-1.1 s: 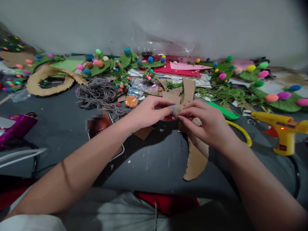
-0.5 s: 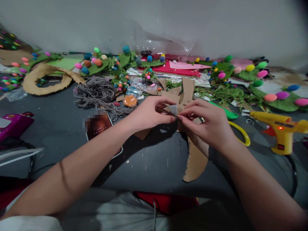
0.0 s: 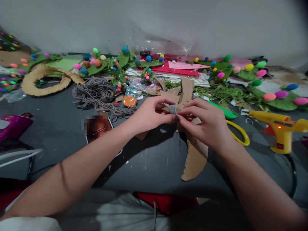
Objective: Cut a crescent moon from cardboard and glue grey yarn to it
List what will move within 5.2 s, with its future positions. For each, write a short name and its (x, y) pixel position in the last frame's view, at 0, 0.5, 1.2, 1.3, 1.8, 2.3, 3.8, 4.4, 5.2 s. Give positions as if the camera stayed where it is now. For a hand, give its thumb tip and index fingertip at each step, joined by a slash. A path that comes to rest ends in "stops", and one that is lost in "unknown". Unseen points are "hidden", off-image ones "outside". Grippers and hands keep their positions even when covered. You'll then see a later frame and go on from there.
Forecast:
left hand: (177, 119)/(177, 107) (174, 117)/(175, 104) (175, 116)/(176, 104) (174, 115)/(175, 103) (174, 113)/(175, 101) (174, 113)/(174, 101) (174, 113)/(175, 100) (175, 113)/(175, 100) (175, 110)/(174, 97)
right hand: (181, 116)/(178, 119) (181, 116)/(184, 119) (183, 114)/(187, 118) (182, 116)/(183, 118) (179, 119)/(175, 115) (180, 119)/(175, 115) (180, 118)/(177, 115) (179, 118)/(173, 113) (178, 120)/(171, 108)

